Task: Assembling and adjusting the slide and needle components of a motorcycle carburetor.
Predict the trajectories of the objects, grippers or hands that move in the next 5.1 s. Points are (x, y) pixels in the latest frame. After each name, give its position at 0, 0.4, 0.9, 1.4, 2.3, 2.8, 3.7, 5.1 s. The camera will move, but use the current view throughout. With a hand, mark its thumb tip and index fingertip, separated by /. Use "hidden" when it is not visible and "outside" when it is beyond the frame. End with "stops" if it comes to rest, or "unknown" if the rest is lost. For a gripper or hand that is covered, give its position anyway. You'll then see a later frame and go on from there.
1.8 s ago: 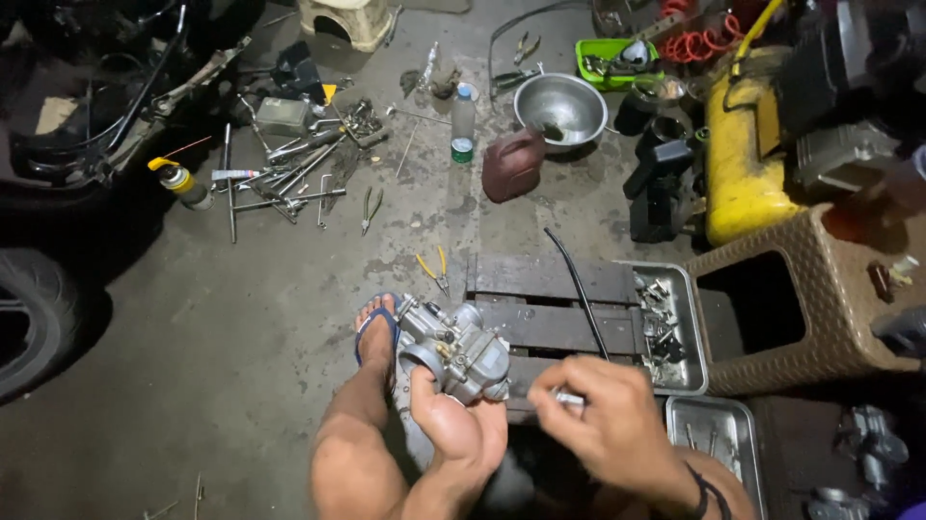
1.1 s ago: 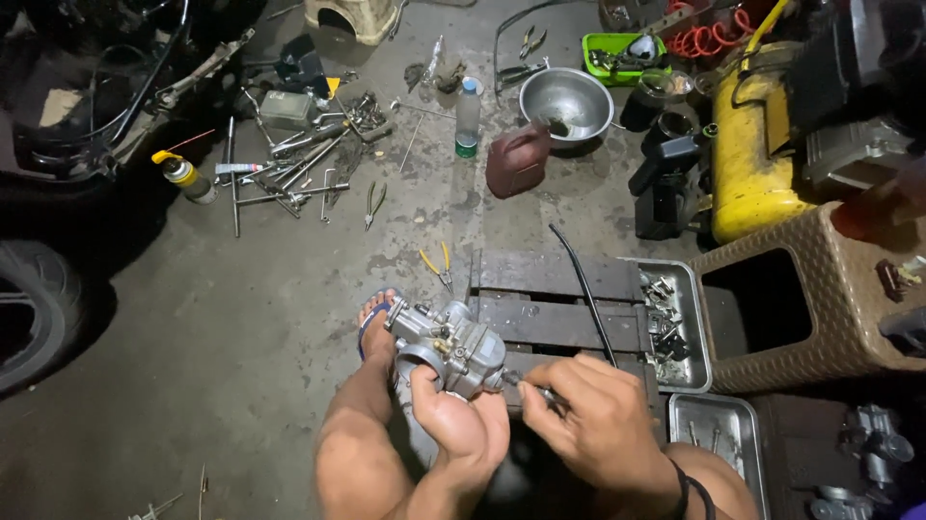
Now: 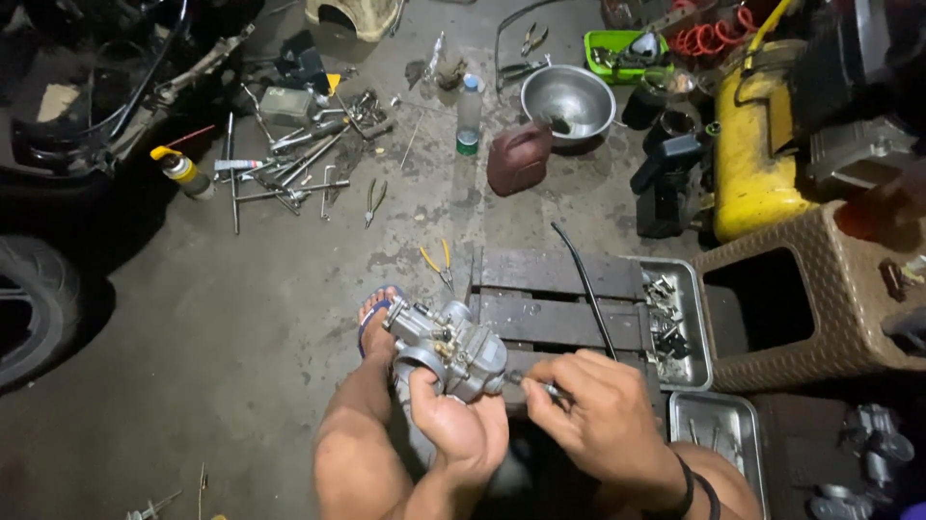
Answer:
silver motorcycle carburetor: (451, 348) (449, 348) (453, 352) (451, 354) (466, 349) (508, 349) (489, 344) (458, 331)
small cleaning brush: (540, 387) (537, 386) (542, 390) (536, 400) (571, 323) (561, 291) (612, 302) (542, 364)
crumpled white rag: hidden hidden hidden hidden (519, 381) (558, 339) (610, 352) (567, 385)
left hand: (431, 367)/(442, 333) (432, 366)/(442, 330) (433, 367)/(445, 333) (434, 366)/(446, 330) (429, 355)/(464, 304) (476, 343)/(483, 300) (468, 339)/(478, 315) (449, 336)/(430, 308)
right hand: (528, 397)/(534, 390) (528, 396)/(533, 388) (529, 398)/(534, 390) (528, 398)/(532, 388) (579, 335)/(570, 332) (571, 304)/(560, 295) (621, 311)/(618, 302) (537, 373)/(540, 362)

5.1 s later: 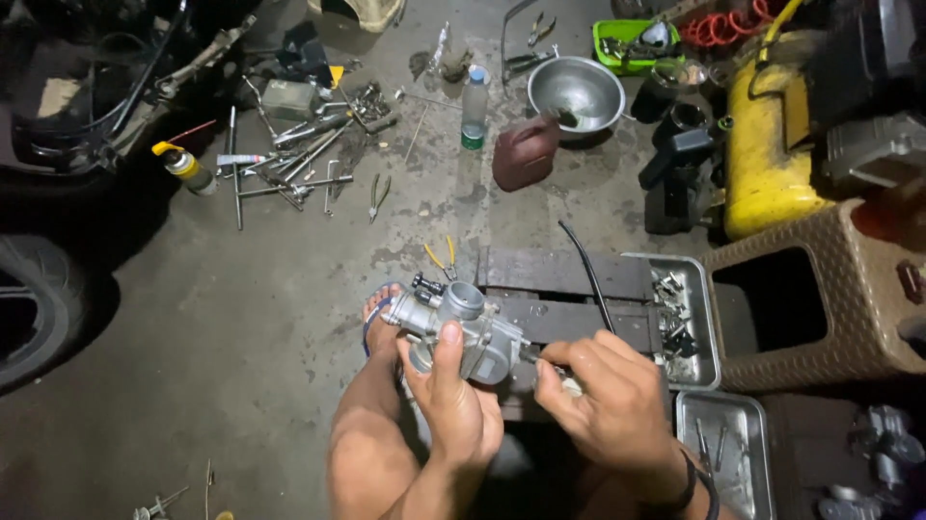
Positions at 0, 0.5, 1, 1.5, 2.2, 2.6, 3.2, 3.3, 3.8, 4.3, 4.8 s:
small cleaning brush: (547, 365) (547, 377) (547, 386) (548, 367) (537, 381) (539, 380) (546, 370) (543, 390) (549, 380) stops
crumpled white rag: (572, 387) (573, 400) (560, 401) (571, 392) (565, 405) (568, 402) (574, 393) (567, 410) (580, 401) stops
right hand: (541, 374)/(544, 364) (539, 378)/(544, 369) (538, 375)/(539, 365) (540, 377)/(542, 366) (536, 379)/(536, 370) (537, 380)/(537, 369) (541, 382)/(542, 373) (540, 384)/(541, 374) (547, 388)/(550, 379) (556, 386)/(556, 378) (550, 379)/(554, 372)

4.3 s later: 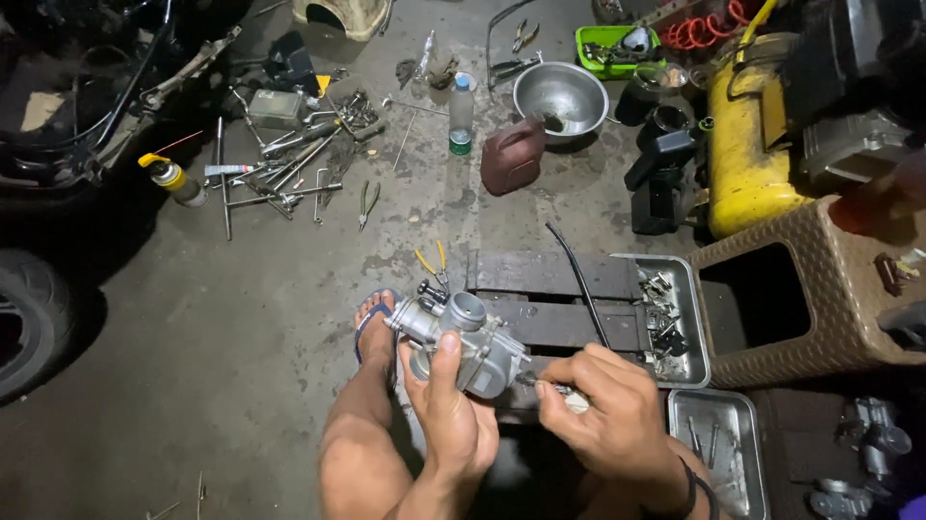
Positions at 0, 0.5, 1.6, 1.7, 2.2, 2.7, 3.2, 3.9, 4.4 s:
silver motorcycle carburetor: (463, 344) (458, 341) (456, 346) (457, 338) (460, 347) (458, 346) (458, 339) (505, 349) (502, 355)
small cleaning brush: (543, 383) (541, 377) (534, 387) (537, 372) (541, 378) (535, 387) (536, 382) (578, 341) (575, 379)
crumpled white rag: (576, 403) (571, 402) (562, 413) (565, 399) (568, 407) (561, 412) (561, 404) (576, 407) (576, 428)
left hand: (449, 343)/(426, 304) (449, 344)/(422, 303) (452, 347)/(415, 305) (453, 349)/(418, 308) (455, 349)/(412, 305) (454, 347)/(414, 306) (455, 340)/(414, 300) (465, 340)/(494, 324) (479, 350)/(504, 317)
right hand: (546, 389)/(546, 381) (540, 382)/(544, 376) (530, 387)/(533, 379) (534, 386)/(536, 377) (535, 388)/(536, 379) (533, 386)/(535, 377) (535, 383)/(537, 371) (594, 347)/(581, 340) (590, 383)/(579, 380)

